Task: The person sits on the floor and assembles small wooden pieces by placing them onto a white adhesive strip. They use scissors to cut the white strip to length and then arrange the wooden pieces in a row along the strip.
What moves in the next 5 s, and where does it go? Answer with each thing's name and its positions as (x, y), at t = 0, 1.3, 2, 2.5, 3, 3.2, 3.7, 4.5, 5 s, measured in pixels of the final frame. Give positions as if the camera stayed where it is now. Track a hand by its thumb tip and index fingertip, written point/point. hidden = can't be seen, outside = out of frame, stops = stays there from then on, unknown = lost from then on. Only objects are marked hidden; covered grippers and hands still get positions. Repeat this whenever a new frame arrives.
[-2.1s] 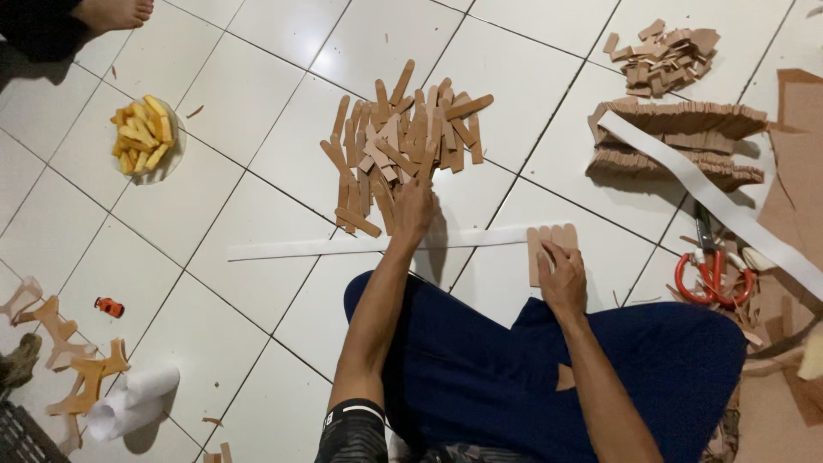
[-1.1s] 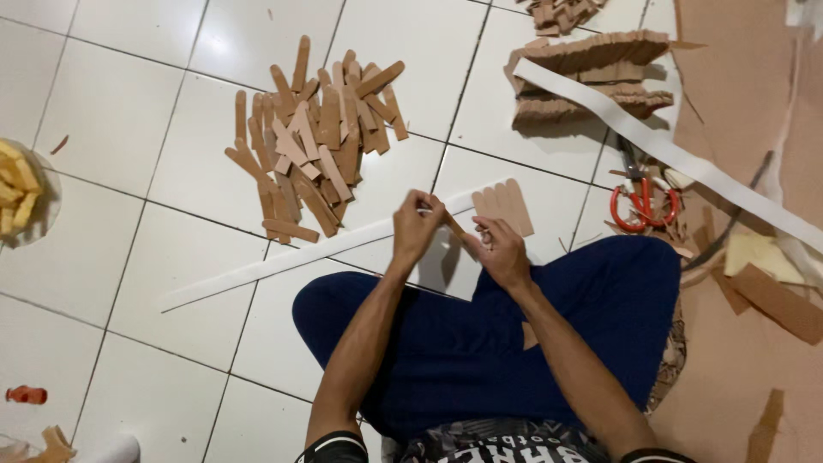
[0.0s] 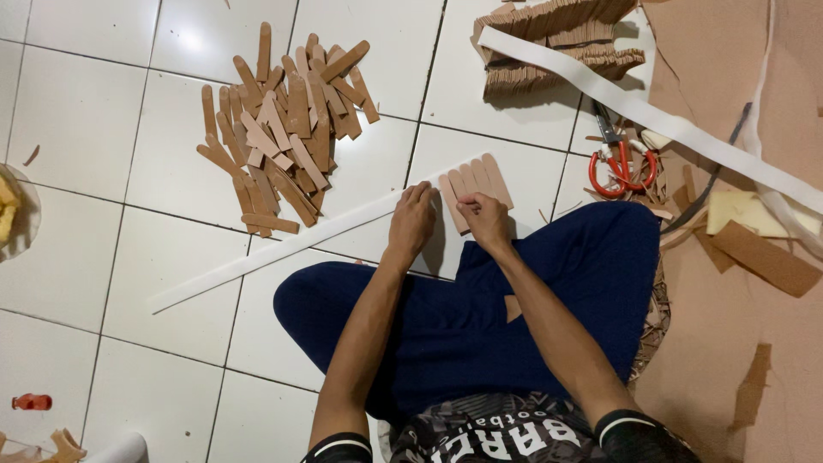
white adhesive strip: (321, 231) (341, 222) (324, 227) (325, 231) (325, 233) (325, 233) (330, 226) (333, 236) (333, 228)
flat rounded brown stick: hidden hidden (468, 194) (446, 205) (446, 205) (446, 205) (443, 203) (456, 198) (456, 198)
flat rounded brown stick: hidden hidden hidden hidden hidden hidden hidden (398, 161) (450, 206)
left hand: (429, 208)/(434, 190) (319, 166)/(301, 167) (424, 204)/(426, 183) (424, 209)/(426, 190) (424, 214)/(427, 192) (424, 212)/(427, 190) (431, 213)/(439, 186) (391, 178)/(395, 180) (424, 204)/(427, 187)
right hand: (459, 205)/(462, 201) (461, 200)/(468, 200) (480, 193)/(482, 187) (451, 208)/(454, 204) (452, 208)/(455, 205) (451, 208)/(455, 206) (448, 211)/(449, 185) (453, 200)/(456, 193) (457, 207)/(460, 202)

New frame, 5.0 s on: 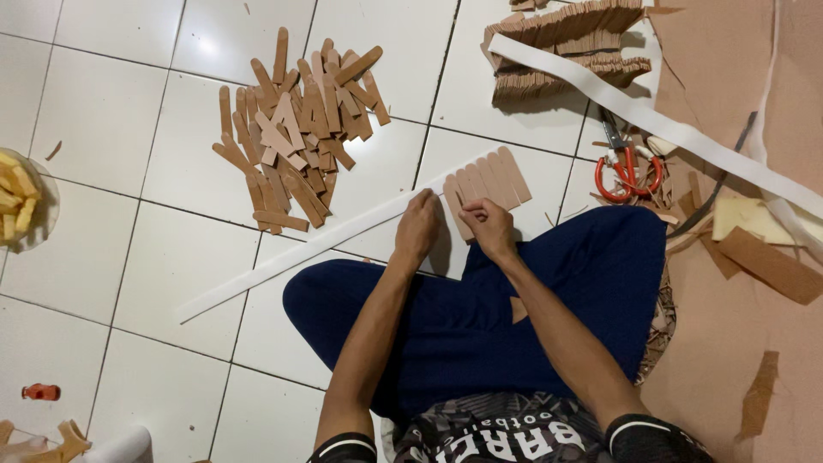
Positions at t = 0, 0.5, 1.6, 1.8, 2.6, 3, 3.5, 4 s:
white adhesive strip: (342, 231) (345, 235) (349, 239) stops
flat rounded brown stick: hidden hidden hidden hidden (468, 231) (461, 213) (454, 221) (453, 220)
left hand: (432, 210)/(434, 194) (428, 215)/(431, 199) (427, 198)/(425, 180) (364, 167)/(345, 161) (471, 232)/(459, 219) (435, 222)/(437, 203) stops

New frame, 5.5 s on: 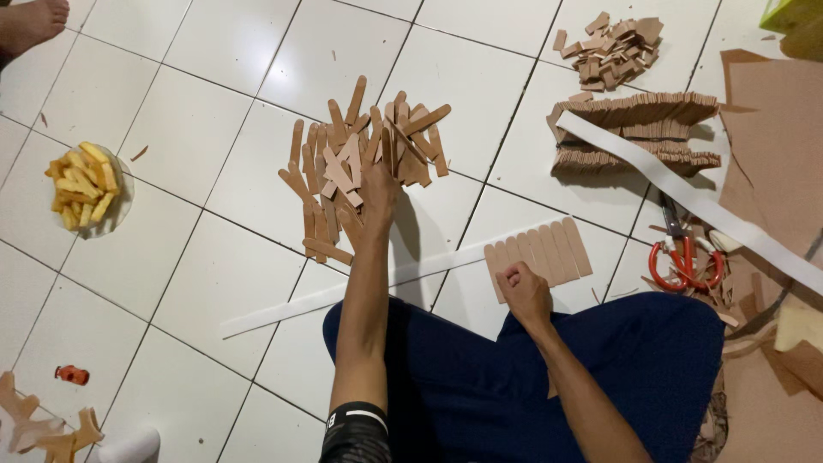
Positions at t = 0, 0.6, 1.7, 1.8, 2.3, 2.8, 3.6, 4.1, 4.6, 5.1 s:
white adhesive strip: (396, 275) (396, 275) (401, 272) (402, 271) (402, 275) (402, 274) (402, 273) (406, 271) (411, 261) (416, 264)
flat rounded brown stick: (387, 148) (505, 244) (500, 282) (500, 280) (501, 279) (501, 279) (519, 274) stops
flat rounded brown stick: hidden (462, 227) (438, 200) (438, 200) (438, 200) (438, 200) (438, 200) (485, 222) (524, 260) (517, 261)
left hand: (389, 171)/(389, 169) (479, 258)/(475, 259) (463, 263)/(470, 254) (462, 263)/(469, 259) (461, 266)/(469, 260) (462, 266)/(469, 260) (469, 257)/(475, 243) (471, 249)/(470, 244) (466, 253)/(470, 236) (473, 248)/(469, 246)
right hand: (498, 276)/(508, 278) (503, 257)/(501, 250) (493, 273)/(497, 268) (493, 273)/(497, 269) (494, 273)/(498, 270) (494, 272)/(498, 269) (495, 271)/(503, 273) (506, 259)/(506, 257) (538, 254)/(542, 248) (523, 264)/(525, 259)

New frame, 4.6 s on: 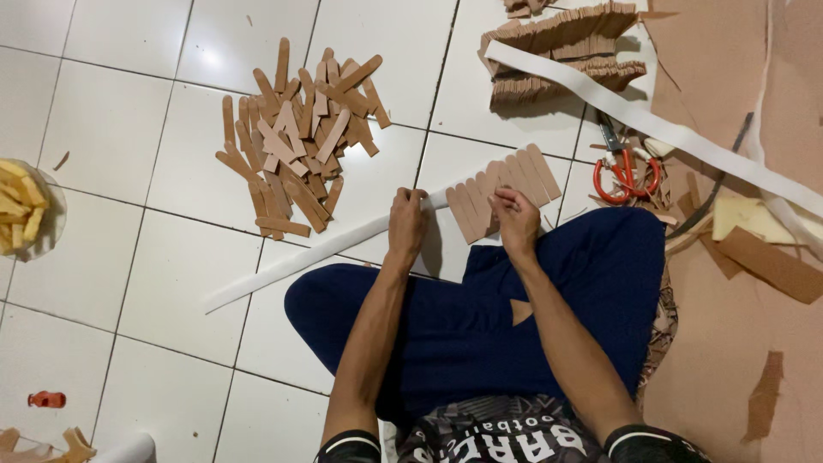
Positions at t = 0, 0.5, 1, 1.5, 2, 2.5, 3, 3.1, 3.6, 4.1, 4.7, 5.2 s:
flat rounded brown stick: (481, 208) (475, 210) (467, 220) (458, 225) (458, 225) (459, 223) (455, 221) (459, 216) stops
flat rounded brown stick: hidden hidden hidden hidden hidden hidden hidden (359, 76) (359, 76) (359, 76) (363, 89) (445, 167)
flat rounded pale brown stick: (333, 135) (333, 135) (333, 135) (333, 135) (333, 135) (333, 135) (333, 135) (333, 135) (352, 142) (381, 144) (377, 146) (372, 148)
left hand: (424, 211)/(424, 194) (429, 205)/(426, 203) (434, 225)/(434, 208) (432, 226)/(435, 214) (432, 223)/(434, 212) (433, 234)/(445, 205) (441, 220)/(447, 199) (427, 200)/(427, 184) (349, 151)/(349, 146) (386, 162)/(371, 151) (351, 100)/(354, 91) (438, 175)/(438, 173)
right hand: (493, 200)/(496, 194) (481, 212)/(483, 207) (472, 220)/(474, 215) (463, 225)/(465, 220) (462, 224)/(465, 220) (461, 223)/(465, 220) (461, 220)/(468, 217) (461, 220)/(471, 216) (463, 222)/(474, 216) (466, 221)/(472, 213) (460, 238)/(466, 233) (464, 227)/(468, 213)

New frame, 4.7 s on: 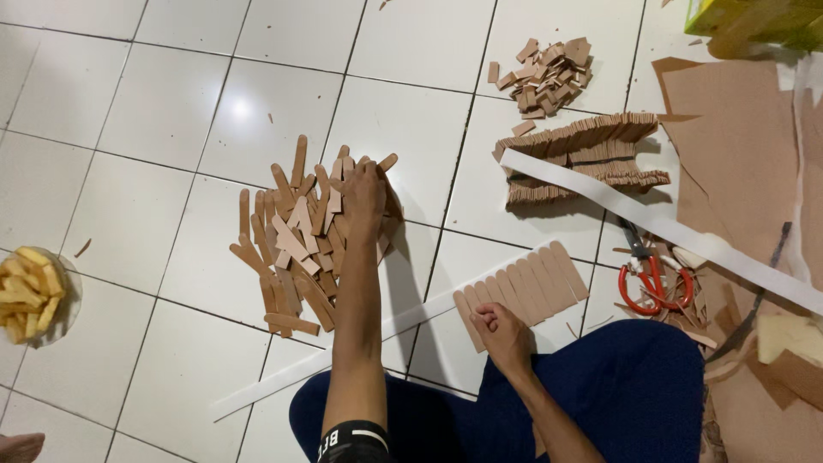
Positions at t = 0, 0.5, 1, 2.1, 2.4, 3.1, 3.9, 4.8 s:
flat rounded brown stick: (378, 170) (459, 251) (489, 293) (467, 311) (467, 313) stops
flat rounded pale brown stick: (390, 233) (385, 240) (385, 240) (385, 240) (385, 240) (385, 240) (386, 229) (442, 221)
left hand: (367, 177)/(370, 168) (451, 254)/(451, 251) (445, 312)/(446, 288) (444, 302)/(447, 283) (443, 301)/(447, 283) (453, 307)/(457, 279) (380, 203)/(355, 205) (331, 231)/(279, 232)
right hand: (474, 316)/(480, 310) (478, 306)/(482, 291) (497, 297)/(499, 287) (477, 305)/(481, 301) (477, 305)/(480, 301) (474, 306)/(480, 305) (471, 314)/(482, 315) (473, 305)/(484, 305)

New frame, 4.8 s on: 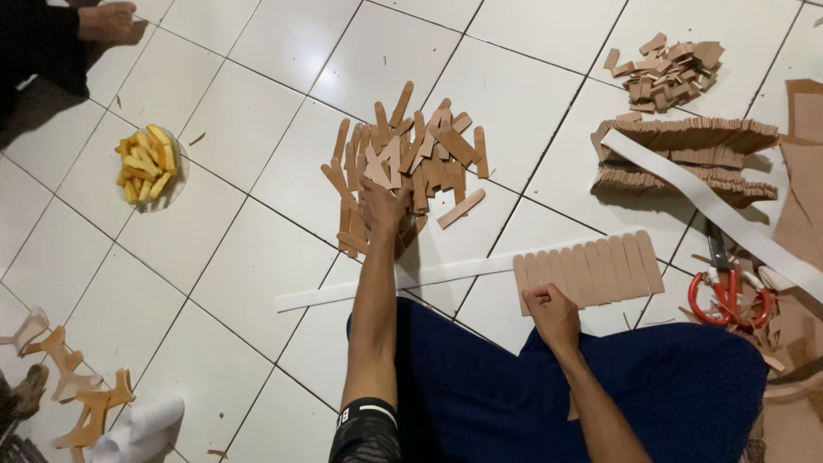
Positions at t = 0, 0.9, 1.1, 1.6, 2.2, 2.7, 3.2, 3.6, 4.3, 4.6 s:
flat rounded pale brown stick: (462, 208) (462, 208) (462, 208) (530, 290) (529, 291) (526, 290) (530, 290) (524, 286) stops
flat rounded brown stick: hidden (529, 212) (529, 212) (529, 212) (529, 212) (529, 212) (529, 212) (529, 210) (520, 271) (493, 294)
small bunch of brown sticks: (383, 167) (478, 199) (474, 199) (485, 221) stops
left hand: (407, 188)/(361, 177) (491, 210)/(477, 194) (505, 208)/(498, 206) (531, 293)/(525, 290) (496, 283)/(500, 264) (498, 284)/(502, 266) (493, 287)/(508, 265) (512, 238)/(512, 232) (486, 268)/(482, 257) (489, 265)/(487, 260)
right hand: (524, 292)/(534, 296) (521, 291)/(528, 294) (523, 288)/(527, 290) (543, 279)/(533, 273) (528, 288)/(531, 285) (524, 288)/(527, 285) (524, 286)/(528, 285) (523, 286)/(533, 283) (516, 263)/(515, 268) (493, 288)/(497, 291)

